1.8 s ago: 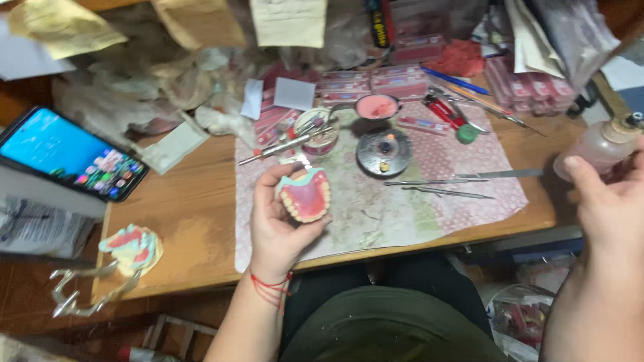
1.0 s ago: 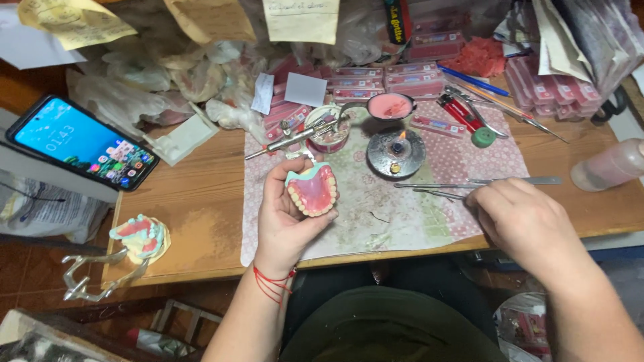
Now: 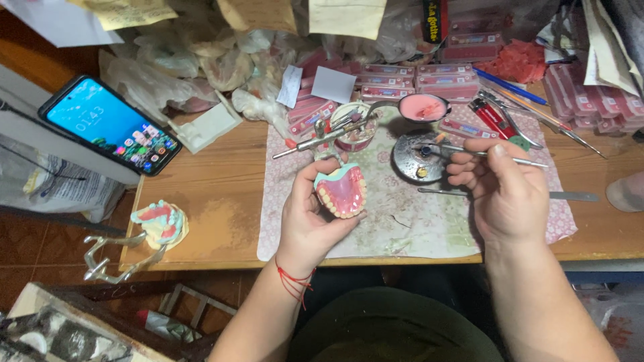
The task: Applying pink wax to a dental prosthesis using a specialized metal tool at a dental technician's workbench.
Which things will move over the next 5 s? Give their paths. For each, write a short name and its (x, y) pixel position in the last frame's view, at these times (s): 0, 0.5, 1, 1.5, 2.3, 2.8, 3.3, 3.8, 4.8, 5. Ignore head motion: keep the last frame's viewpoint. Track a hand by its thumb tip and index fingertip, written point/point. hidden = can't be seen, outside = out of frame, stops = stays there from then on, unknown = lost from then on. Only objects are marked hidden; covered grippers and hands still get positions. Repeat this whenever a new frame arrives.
upper wax denture on articulator arm: (340, 191) (347, 196) (348, 200) stops
left hand: (363, 216)/(332, 168) (367, 220)/(340, 175) (367, 226)/(341, 181) (367, 227)/(342, 182) stops
right hand: (492, 148)/(469, 145) (507, 149)/(485, 148) stops

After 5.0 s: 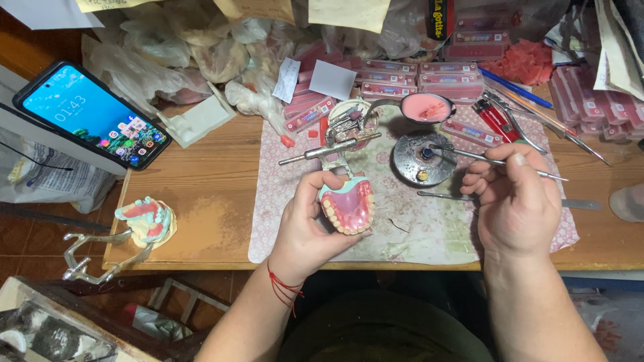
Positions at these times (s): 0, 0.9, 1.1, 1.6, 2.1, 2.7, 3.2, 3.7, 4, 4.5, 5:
metal wax spatula: (498, 163) (438, 205) (435, 207) (433, 209) (433, 208) (439, 207) (486, 184) (497, 159) stops
right hand: (514, 155)/(494, 154) (456, 193)/(436, 198) (453, 195)/(434, 202) (451, 198)/(433, 205) (452, 197)/(433, 202) (456, 198)/(440, 203) (501, 174)/(475, 178) (518, 148)/(493, 152) stops

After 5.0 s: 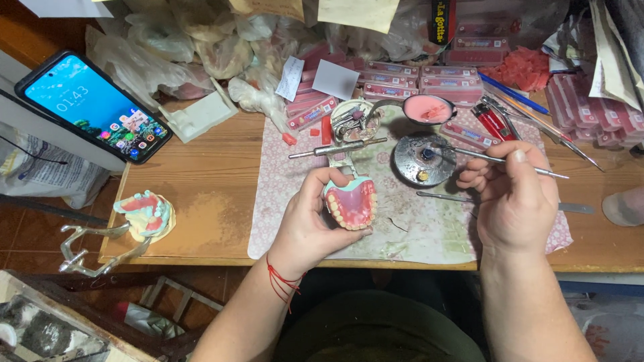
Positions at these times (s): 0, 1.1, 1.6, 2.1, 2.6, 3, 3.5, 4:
metal wax spatula: (499, 161) (442, 227) (442, 242) (445, 231) (451, 221) (419, 243) (422, 243) (426, 217)
right hand: (516, 151)/(494, 153) (453, 230)/(431, 226) (443, 248)/(426, 238) (451, 236)/(435, 229) (468, 229)/(443, 219) (434, 258)/(402, 238) (437, 252)/(406, 242) (439, 214)/(422, 219)

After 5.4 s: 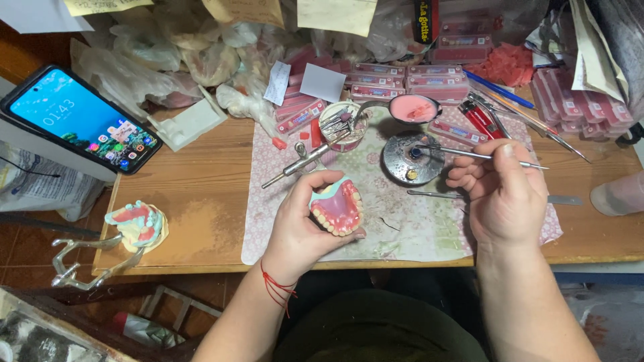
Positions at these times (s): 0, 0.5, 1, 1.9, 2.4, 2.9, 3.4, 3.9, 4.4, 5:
metal wax spatula: (481, 156) (484, 157) (481, 156) (482, 157) (412, 213) (402, 219) (405, 219) (410, 215) (419, 209) (410, 222)
right hand: (504, 147)/(482, 149) (504, 146)/(483, 149) (500, 148)/(483, 151) (499, 148)/(482, 151) (432, 205)/(413, 208) (417, 214)/(402, 217) (421, 212)/(404, 216) (428, 208)/(412, 212) (436, 202)/(419, 206) (427, 221)/(409, 221)

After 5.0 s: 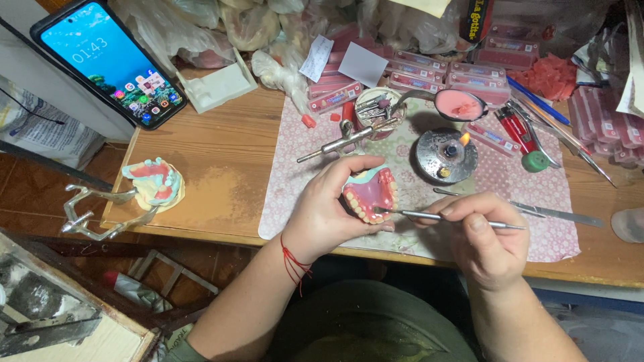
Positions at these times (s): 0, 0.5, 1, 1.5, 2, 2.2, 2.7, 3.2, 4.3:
metal wax spatula: (450, 218) (453, 226) (453, 229) (458, 231) (461, 237) (466, 235) (441, 244) (437, 244) (447, 230)
right hand: (470, 220)/(448, 217) (471, 233)/(449, 225) (467, 236)/(447, 227) (475, 240)/(453, 231) (479, 248)/(456, 238) (486, 245)/(463, 234) (459, 259)/(433, 244) (455, 260)/(428, 243) (466, 240)/(443, 229)

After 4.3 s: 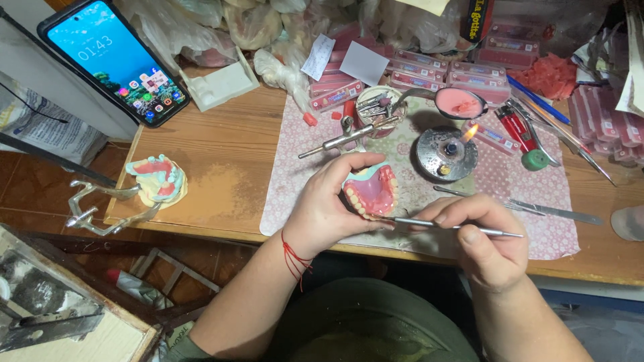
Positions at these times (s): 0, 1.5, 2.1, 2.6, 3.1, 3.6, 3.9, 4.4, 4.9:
upper wax denture on articulator arm: (369, 191) (372, 190) (373, 187) (379, 187) (366, 181) (369, 195) (370, 198) (364, 195) (357, 195)
metal wax spatula: (447, 225) (501, 203) (521, 167) (526, 167) (522, 168) stops
left hand: (392, 231)/(379, 161) (392, 224)/(379, 160) (379, 213)/(375, 156) (390, 213)/(379, 164) (389, 231)/(366, 161) (393, 227)/(367, 171) (391, 232)/(371, 171) (386, 225)/(368, 167) (381, 224)/(360, 168)
right hand: (466, 235)/(443, 224) (516, 212)/(482, 191) (535, 160)/(513, 158) (542, 161)/(521, 159) stops

